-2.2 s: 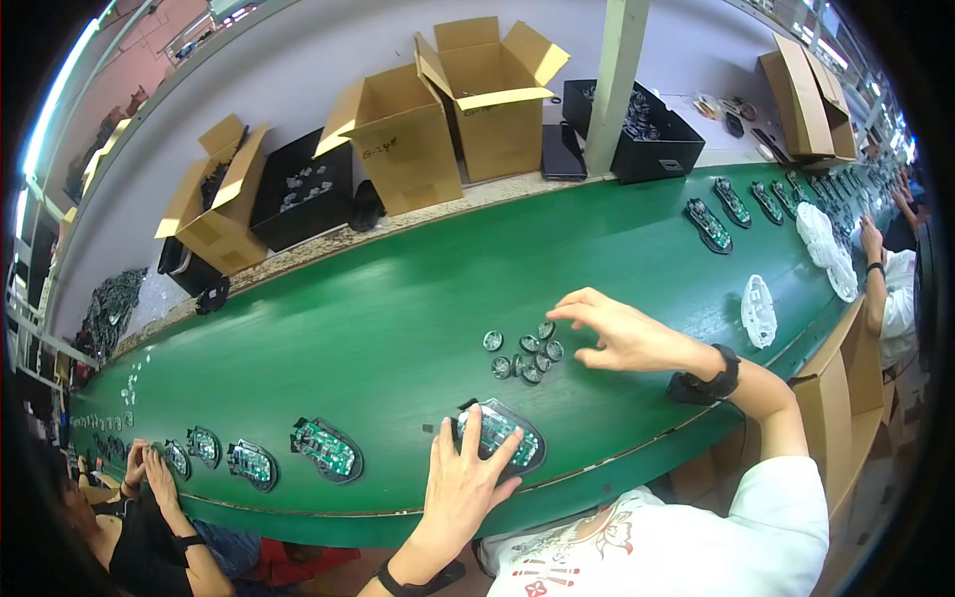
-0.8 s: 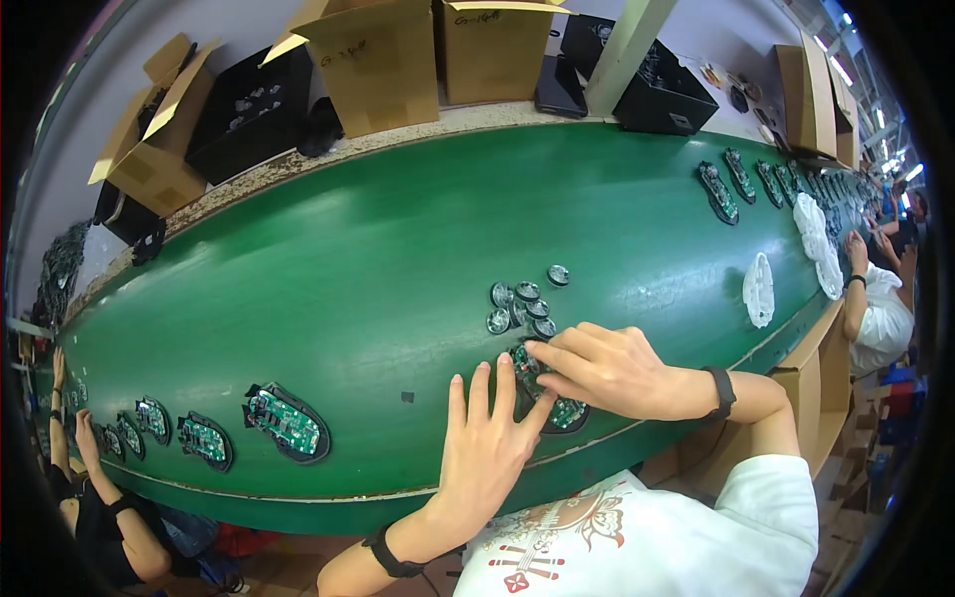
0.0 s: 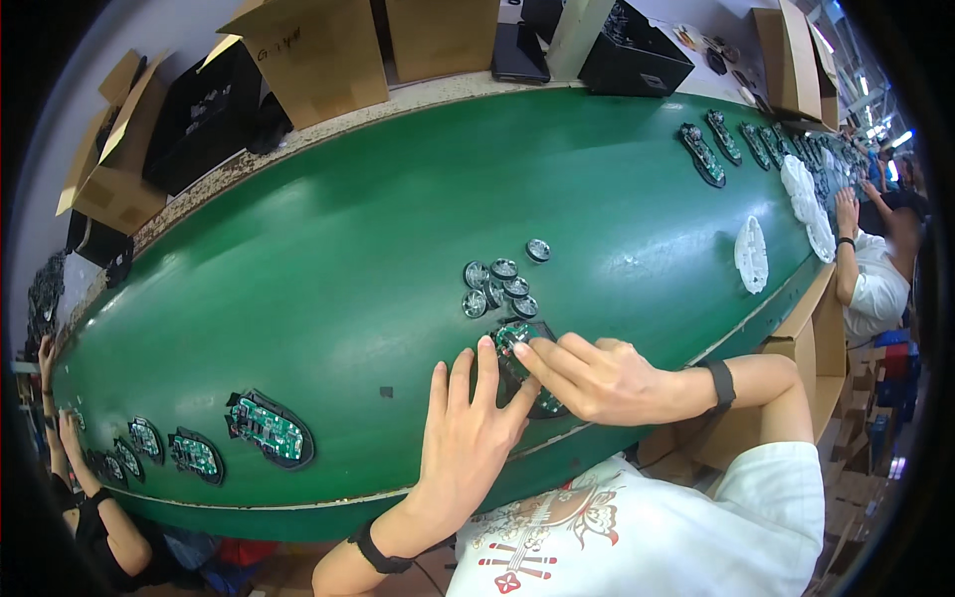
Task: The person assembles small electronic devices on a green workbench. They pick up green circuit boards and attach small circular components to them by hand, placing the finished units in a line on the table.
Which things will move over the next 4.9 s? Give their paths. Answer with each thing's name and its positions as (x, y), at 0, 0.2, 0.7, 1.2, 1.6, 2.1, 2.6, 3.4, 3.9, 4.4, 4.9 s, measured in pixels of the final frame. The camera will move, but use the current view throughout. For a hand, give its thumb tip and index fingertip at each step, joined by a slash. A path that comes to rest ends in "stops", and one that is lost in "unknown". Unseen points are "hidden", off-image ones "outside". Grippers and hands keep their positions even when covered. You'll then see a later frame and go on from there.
black mouse base with green circuit board: (527, 367) (526, 367) (530, 361) (518, 371) (520, 367) (533, 363) (526, 366) (647, 230) (679, 160) stops
black mouse base with green circuit board: (272, 428) (272, 428) (272, 428) (272, 428) (272, 428) (272, 428) (272, 428) (292, 414) (420, 397) (504, 387) (523, 388)
black and silver scroll wheel: (509, 349) (508, 349) (505, 349) (497, 359) (501, 359) (514, 353) (507, 358) (637, 215) (667, 141) stops
black and silver scroll wheel: (537, 249) (537, 249) (537, 249) (537, 249) (537, 249) (537, 249) (537, 249) (537, 249) (567, 238) (555, 348) (502, 363)
left hand: (511, 417)/(530, 371) (508, 414)/(534, 365) (509, 412)/(542, 357) (503, 405)/(539, 355) (501, 401)/(538, 354) (526, 398)/(560, 351) (513, 406)/(551, 356) (347, 449)/(308, 383) (453, 447)/(448, 374) (483, 440)/(505, 385) (486, 426)/(509, 385)
right hand: (557, 372)/(522, 337) (538, 359)/(504, 317) (583, 384)/(583, 369) (561, 383)/(560, 363) (558, 375)/(560, 363) (586, 367)/(585, 353) (574, 378)/(568, 363) (671, 266)/(682, 248) (598, 260)/(567, 232) (547, 371)/(540, 331) (497, 380)/(488, 342)

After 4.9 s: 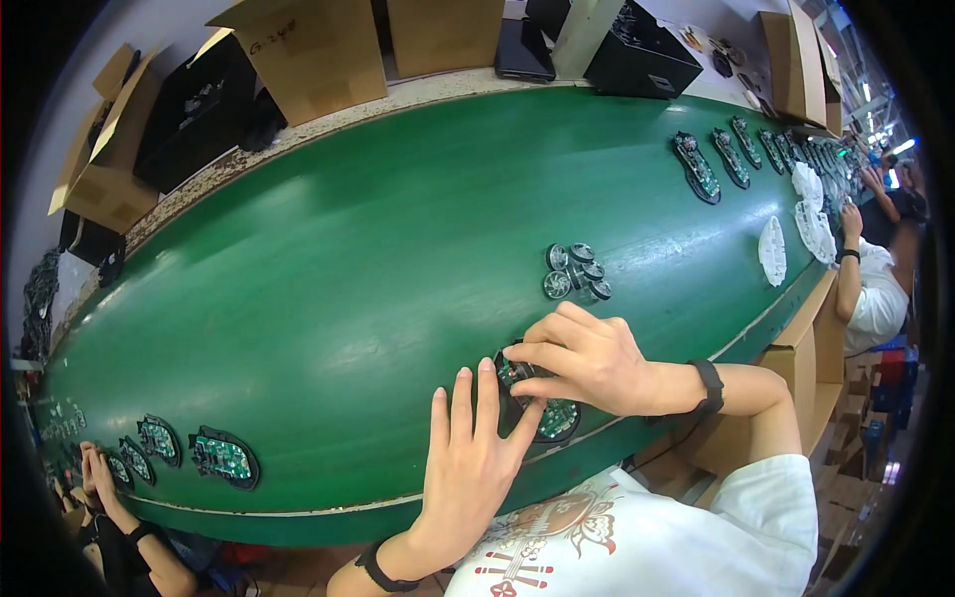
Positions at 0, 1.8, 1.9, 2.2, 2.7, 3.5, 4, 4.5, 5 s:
black mouse base with green circuit board: (537, 394) (537, 360) (537, 358) (522, 358) (532, 351) (634, 339) (691, 196) (662, 165) (662, 165)
black mouse base with green circuit board: (224, 457) (224, 457) (224, 457) (224, 457) (224, 457) (224, 457) (258, 446) (286, 435) (508, 401)
black and silver scroll wheel: (518, 369) (503, 369) (503, 367) (496, 366) (505, 359) (607, 334) (678, 173) (650, 140) (650, 140)
bunch of black and silver scroll wheels: (575, 272) (575, 272) (575, 272) (575, 272) (575, 272) (575, 272) (575, 272) (631, 247) (527, 309)
left hand: (506, 438)/(534, 395) (501, 421)/(540, 370) (500, 416)/(539, 368) (491, 407)/(531, 367) (502, 406)/(538, 363) (408, 435)/(370, 360) (335, 469)/(288, 420) (330, 466)/(289, 421) (516, 461)/(533, 392)
right hand: (522, 389)/(515, 349) (581, 382)/(580, 369) (576, 383)/(575, 370) (555, 385)/(553, 371) (566, 378)/(559, 366) (659, 382)/(652, 359) (696, 248)/(693, 220) (656, 275)/(634, 212) (568, 315)/(529, 264)

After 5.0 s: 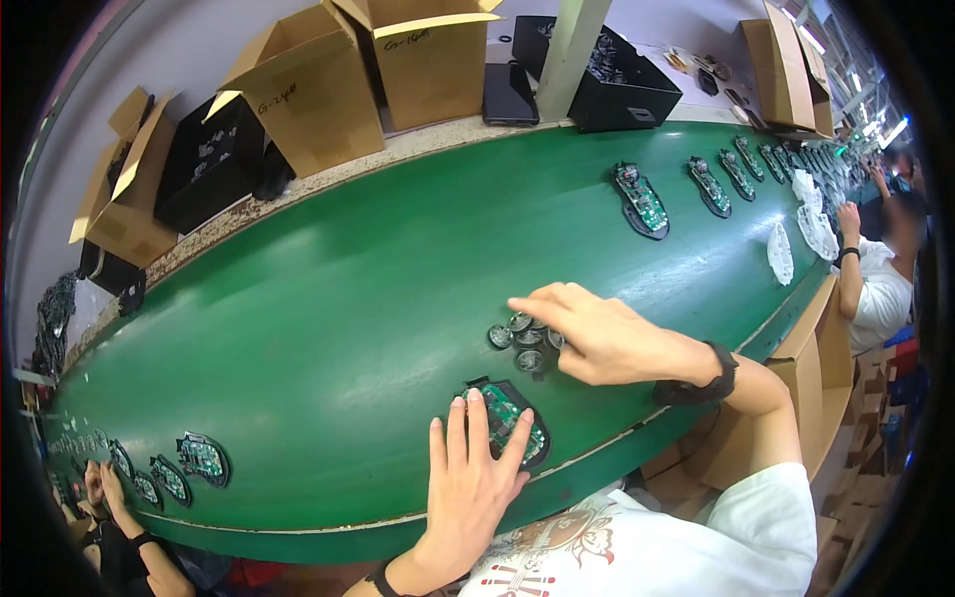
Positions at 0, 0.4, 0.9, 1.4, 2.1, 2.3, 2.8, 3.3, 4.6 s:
black mouse base with green circuit board: (504, 422) (516, 420) (518, 420) (527, 414) (527, 406) (531, 404) (535, 400) (525, 400) (558, 380)
black and silver scroll wheel: hidden (512, 327) (471, 395) (488, 394) (508, 383) (512, 386) (511, 387) (509, 383) (544, 366)
bunch of black and silver scroll wheels: (525, 340) (577, 317) stops
left hand: (515, 479)/(528, 414) (497, 479)/(515, 422) (493, 468)/(514, 419) (504, 463)/(523, 416) (516, 451)/(533, 409) (518, 452)/(534, 412) (508, 442)/(537, 401) (504, 446)/(537, 401) (529, 452)/(556, 387)
right hand: (558, 345)/(521, 301) (520, 337)/(520, 317) (519, 408)/(479, 390) (528, 409)/(492, 383) (550, 406)/(520, 374) (551, 404)/(522, 375) (580, 405)/(564, 383) (562, 409)/(562, 398) (598, 406)/(588, 386)

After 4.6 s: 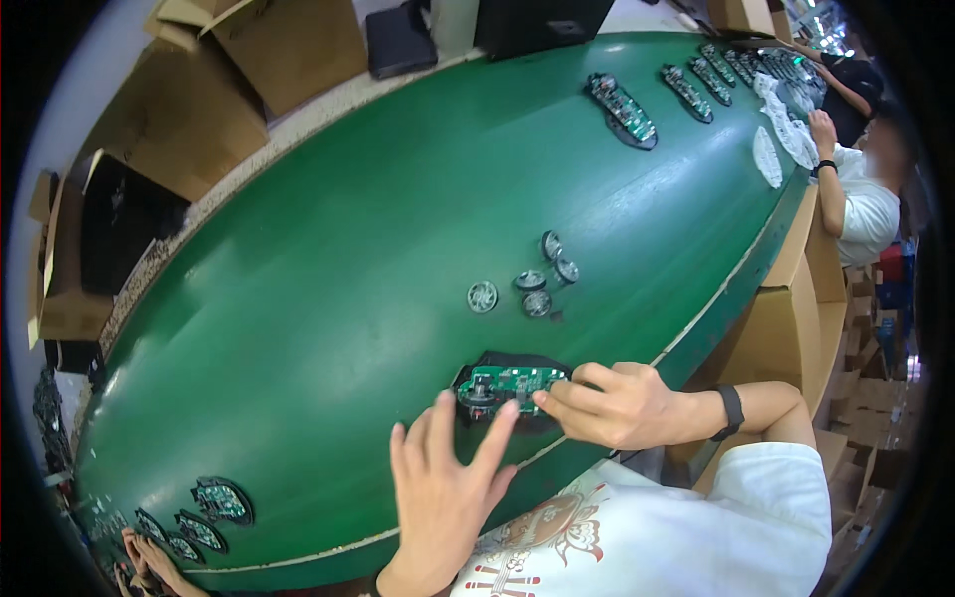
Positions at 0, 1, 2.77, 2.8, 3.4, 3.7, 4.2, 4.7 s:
black mouse base with green circuit board: (510, 388) (561, 149) (572, 155) stops
black mouse base with green circuit board: (222, 500) (238, 488) (510, 418) (510, 417) (511, 409) (504, 407) (485, 411) (487, 406)
black and silver scroll wheel: (479, 396) (539, 120) (546, 131) stops
black and silver scroll wheel: (482, 297) (482, 297) (489, 389) (490, 388) (490, 384) (473, 404) (459, 414) (462, 411)
left hand: (495, 472)/(505, 407) (275, 531)/(216, 507) (474, 479)/(491, 436) (475, 478)/(493, 435) (495, 470)/(505, 425) (482, 468)/(497, 420) (469, 469)/(492, 417) (473, 461)/(496, 412)
right hand: (564, 411)/(546, 394) (576, 200)/(574, 164) (507, 436)/(460, 407) (508, 435)/(459, 406) (520, 424)/(476, 397) (545, 403)/(515, 383) (524, 427)/(522, 415) (534, 423)/(526, 411)

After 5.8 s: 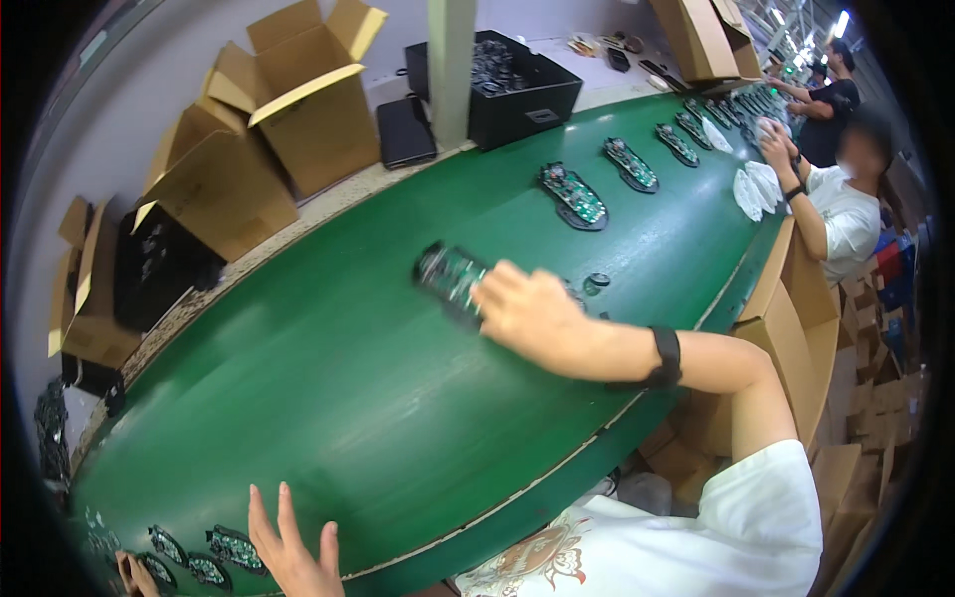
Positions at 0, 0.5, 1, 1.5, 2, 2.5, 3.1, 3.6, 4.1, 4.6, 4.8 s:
black mouse base with green circuit board: (457, 282) (509, 205) stops
black mouse base with green circuit board: (236, 549) (245, 559) (302, 534) (449, 482) (477, 451) (495, 441) (500, 435) (507, 430) (513, 421) (512, 432) (507, 434)
black mouse base with green circuit board: (207, 570) (204, 582) (231, 550) (318, 463) (345, 442) stops
black and silver scroll wheel: (433, 266) (486, 185) stops
black and silver scroll wheel: hidden hidden hidden hidden (502, 353) (456, 425) (462, 423) (471, 413) (487, 410) (482, 422) (476, 429)
bunch of black and silver scroll wheels: (586, 296) (586, 296) (537, 340) (486, 385) (506, 343) stops
left hand: (329, 533)/(282, 490) (274, 581)/(205, 555) (316, 555)/(240, 520) (463, 506)/(391, 441) (481, 495)/(450, 418) (474, 485)/(484, 443) (482, 484)/(485, 444) (493, 480)/(499, 431) (492, 466)/(505, 426) (479, 478)/(503, 433) (473, 486)/(503, 435)
right hand: (494, 332)/(483, 295) (616, 280)/(614, 238) (527, 362)/(502, 335) (490, 417)/(451, 376) (505, 366)/(478, 341) (467, 445)/(451, 421) (479, 440)/(457, 403) (511, 420)/(477, 398) (526, 428)/(493, 398) (548, 426)/(525, 407) (548, 442)/(541, 428)

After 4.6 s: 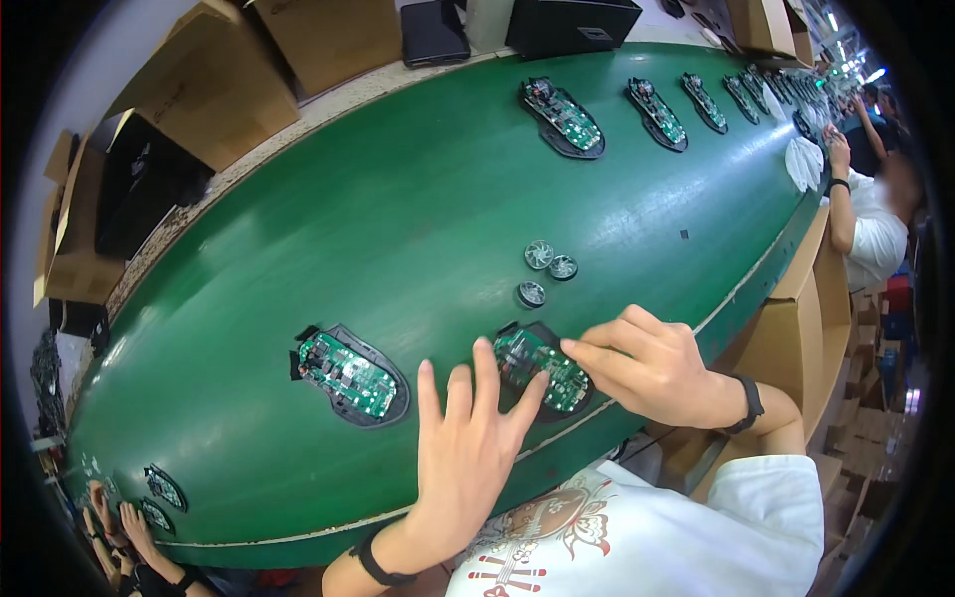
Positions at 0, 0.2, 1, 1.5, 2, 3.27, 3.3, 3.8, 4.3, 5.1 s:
black mouse base with green circuit board: (543, 370) (535, 368) (529, 364) (529, 363) (529, 360) (530, 372) (524, 375) (428, 320) (391, 216) (391, 216)
black mouse base with green circuit board: (351, 375) (351, 375) (351, 375) (351, 375) (351, 375) (351, 375) (351, 375) (346, 387) (364, 429) (411, 443)
black and silver scroll wheel: (516, 357) (507, 363) (505, 357) (505, 355) (505, 352) (498, 366) (492, 369) (385, 308) (353, 196) (353, 196)
bunch of black and silver scroll wheels: (545, 272) (545, 272) (545, 272) (545, 272) (545, 272) (545, 272) (545, 272) (545, 272) (545, 272) (527, 294)
left hand: (504, 422)/(538, 372) (494, 429)/(537, 374) (496, 414)/(538, 365) (500, 413)/(540, 365) (500, 415)/(539, 363) (480, 438)/(515, 378) (476, 442)/(504, 377) (368, 459)/(357, 402) (379, 506)/(376, 460) (403, 511)/(410, 476)
right hand: (591, 370)/(573, 346) (586, 387)/(582, 371) (567, 382)/(564, 373) (579, 376)/(574, 360) (579, 381)/(573, 377) (569, 413)/(549, 392) (572, 419)/(548, 396) (482, 384)/(451, 339) (529, 274)/(521, 216) (484, 333)/(476, 290)

